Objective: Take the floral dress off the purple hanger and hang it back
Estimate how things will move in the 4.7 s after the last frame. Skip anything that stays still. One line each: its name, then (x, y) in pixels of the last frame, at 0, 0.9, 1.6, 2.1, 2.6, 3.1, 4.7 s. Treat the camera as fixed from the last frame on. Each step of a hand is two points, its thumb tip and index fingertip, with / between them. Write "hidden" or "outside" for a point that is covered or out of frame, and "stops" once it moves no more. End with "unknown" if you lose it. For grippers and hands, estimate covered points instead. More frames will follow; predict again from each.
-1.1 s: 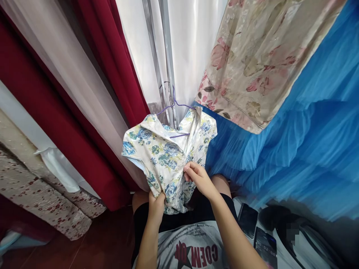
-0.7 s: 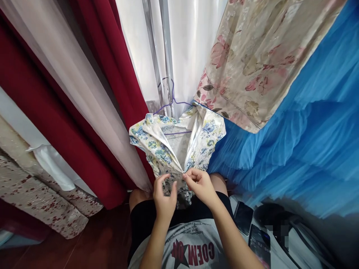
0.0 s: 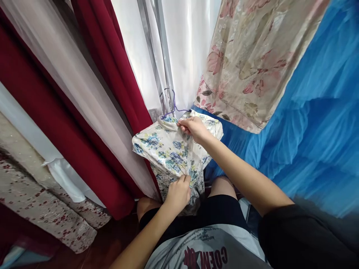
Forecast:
white dress with blue flowers: (178, 155) (177, 155) (199, 177) (199, 194) (179, 166) (172, 162) (185, 161)
left hand: (187, 187)/(190, 182) (131, 136)/(133, 143) (196, 156)/(198, 161) (188, 201)/(187, 204) (144, 159)/(145, 157) (160, 130)/(155, 131) (140, 142)/(143, 142)
right hand: (178, 121)/(179, 127) (184, 151)/(187, 155) (202, 157)/(202, 167) (198, 170)/(196, 185) (188, 140)/(188, 132) (186, 147)/(186, 140) unknown

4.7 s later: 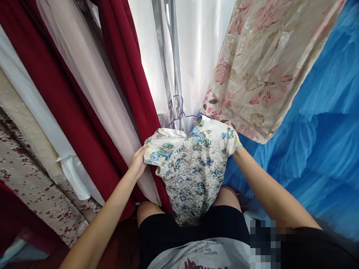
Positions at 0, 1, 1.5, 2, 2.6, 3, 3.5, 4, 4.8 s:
white dress with blue flowers: (190, 166) hidden hidden (180, 170) (176, 168) (180, 166) (180, 164) (181, 166) (175, 160)
purple wire hanger: (184, 122) hidden hidden (174, 134) stops

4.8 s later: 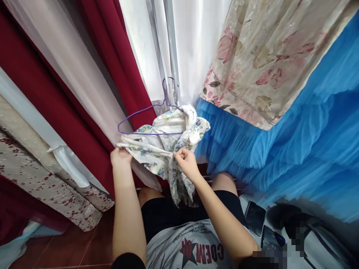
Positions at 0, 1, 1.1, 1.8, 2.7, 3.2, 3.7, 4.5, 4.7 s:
white dress with blue flowers: (171, 148) (206, 188) (201, 187) (166, 157) (182, 152) (191, 149) (178, 155) (173, 157) (134, 205)
purple wire hanger: (163, 118) (163, 118) (163, 118) (163, 118) (172, 115) (172, 114) (167, 113) (138, 116) (97, 164)
left hand: (121, 139)/(121, 143) (193, 201)/(184, 199) (183, 195)/(175, 195) (126, 138)/(124, 140) (148, 114)/(148, 120) (138, 130)/(141, 129) (146, 117)/(142, 122) (138, 115)/(136, 126) (98, 116)/(121, 137)
right hand: (175, 153)/(179, 159) (215, 174)/(212, 172) (214, 169)/(211, 167) (187, 132)/(189, 135) (207, 123)/(212, 114) unknown

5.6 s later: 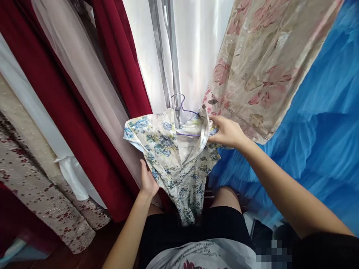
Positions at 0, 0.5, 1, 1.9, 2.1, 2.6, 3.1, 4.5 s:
white dress with blue flowers: (177, 161) (181, 162) (181, 166) (183, 168) (182, 167) (188, 163) (186, 160) (193, 160)
purple wire hanger: (183, 122) (183, 125) (187, 132) stops
left hand: (145, 158)/(161, 154) (187, 189)/(181, 178) (185, 209)/(180, 196) (185, 211)/(181, 199) (187, 211)/(182, 200) (194, 194)/(192, 189) (192, 191)/(191, 190) (160, 163)/(159, 165)
right hand: (207, 136)/(207, 118) (215, 135)/(209, 115) (196, 180)/(198, 180) (202, 182)/(202, 194) (198, 183)/(199, 191) (194, 191)/(199, 197) (186, 134)/(191, 141) (199, 156)/(202, 160)

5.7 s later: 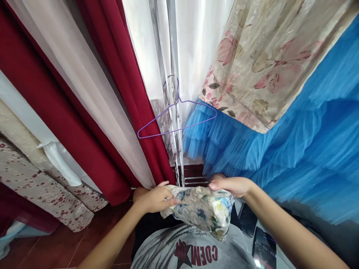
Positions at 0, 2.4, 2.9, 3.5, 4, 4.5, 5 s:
white dress with blue flowers: (201, 208) (181, 154) (183, 146) hidden hidden hidden (171, 155)
purple wire hanger: (178, 117) (178, 110) (191, 91) hidden hidden (170, 119) (170, 119)
right hand: (208, 187)/(214, 200) (219, 116)/(209, 119) (233, 119)/(228, 121) (266, 215)/(211, 202) (244, 209)/(213, 213) (193, 184)/(190, 184) (184, 161)/(186, 166)

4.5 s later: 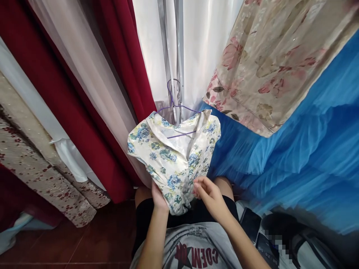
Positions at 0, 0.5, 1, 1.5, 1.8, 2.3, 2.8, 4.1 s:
white dress with blue flowers: hidden (174, 155) (177, 154) (173, 150) (177, 154) (171, 148) (191, 168) (199, 148)
right hand: (194, 184)/(192, 184) (186, 161)/(189, 166) (178, 169)/(182, 173) (174, 118)/(179, 123) (178, 124)/(182, 129) (176, 141)/(182, 145) unknown

